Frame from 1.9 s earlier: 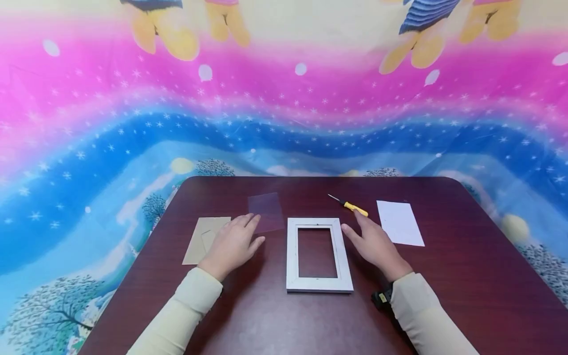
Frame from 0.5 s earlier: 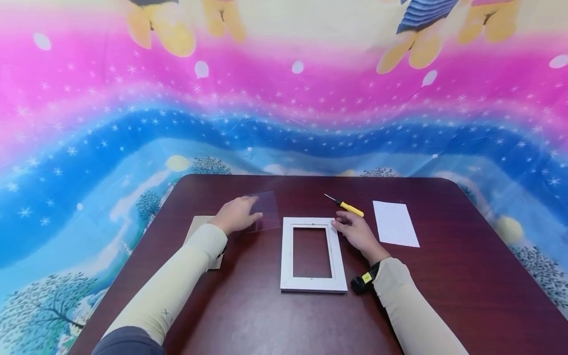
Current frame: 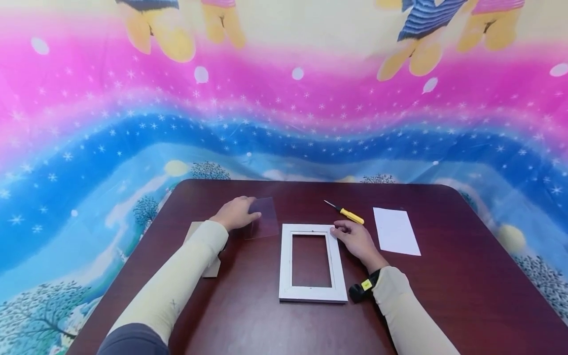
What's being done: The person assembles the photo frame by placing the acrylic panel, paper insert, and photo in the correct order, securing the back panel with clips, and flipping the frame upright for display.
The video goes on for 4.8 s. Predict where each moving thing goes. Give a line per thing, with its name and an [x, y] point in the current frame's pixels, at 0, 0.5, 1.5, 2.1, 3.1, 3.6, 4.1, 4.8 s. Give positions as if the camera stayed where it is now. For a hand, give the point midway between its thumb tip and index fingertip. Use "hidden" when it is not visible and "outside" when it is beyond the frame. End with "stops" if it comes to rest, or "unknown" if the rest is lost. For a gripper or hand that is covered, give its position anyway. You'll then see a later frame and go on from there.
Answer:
left hand: [260, 207] [260, 206] [263, 208] [261, 210] [261, 201] [253, 191] [252, 192] [254, 196]

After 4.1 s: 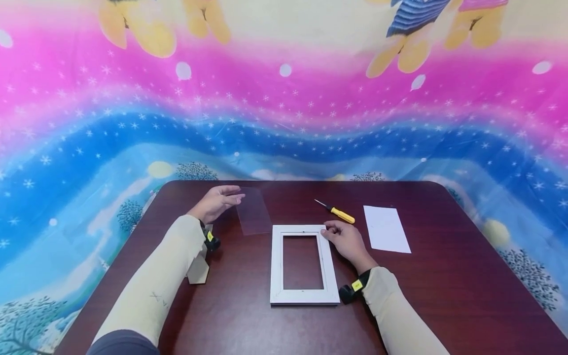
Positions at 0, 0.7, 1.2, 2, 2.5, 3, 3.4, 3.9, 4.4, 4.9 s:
clear acrylic panel: [253, 210] [252, 209] [251, 211] [241, 216] [243, 221] [249, 227] [253, 230] [261, 237] [270, 241] [279, 244]
left hand: [241, 194] [243, 198] [240, 203] [227, 209] [230, 215] [235, 221] [239, 224] [248, 228] [256, 235] [266, 237]

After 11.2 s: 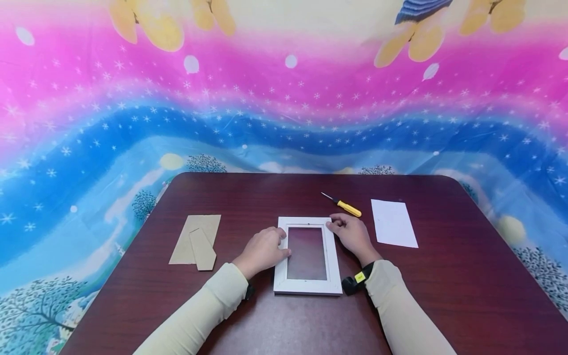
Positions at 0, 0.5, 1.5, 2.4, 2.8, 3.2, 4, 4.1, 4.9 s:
left hand: [291, 246] [291, 245] [286, 227] [287, 220] stops

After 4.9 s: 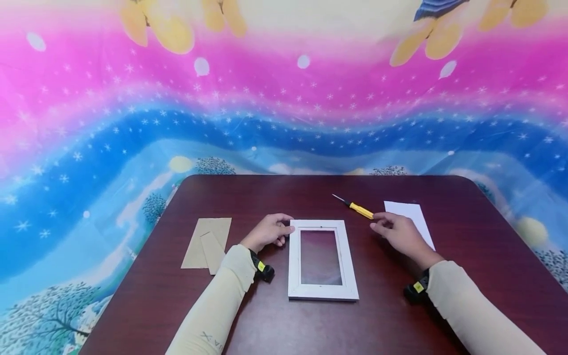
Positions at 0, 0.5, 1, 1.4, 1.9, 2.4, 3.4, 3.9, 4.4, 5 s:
right hand: [375, 222] [399, 214] [408, 212] [411, 212] [415, 213] [420, 210] [420, 210] [421, 210] [420, 204] [421, 205]

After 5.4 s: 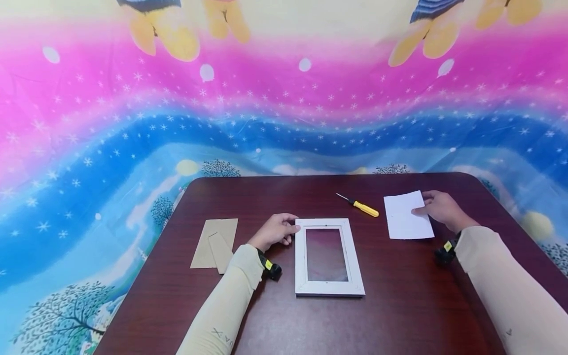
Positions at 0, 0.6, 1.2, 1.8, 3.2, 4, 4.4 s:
white paper sheet: [408, 216] [408, 213] [406, 212] [407, 210] [400, 208] [392, 213] [388, 216]
right hand: [422, 203] [421, 204] [423, 202] [425, 202] [420, 203] [412, 209] [407, 211]

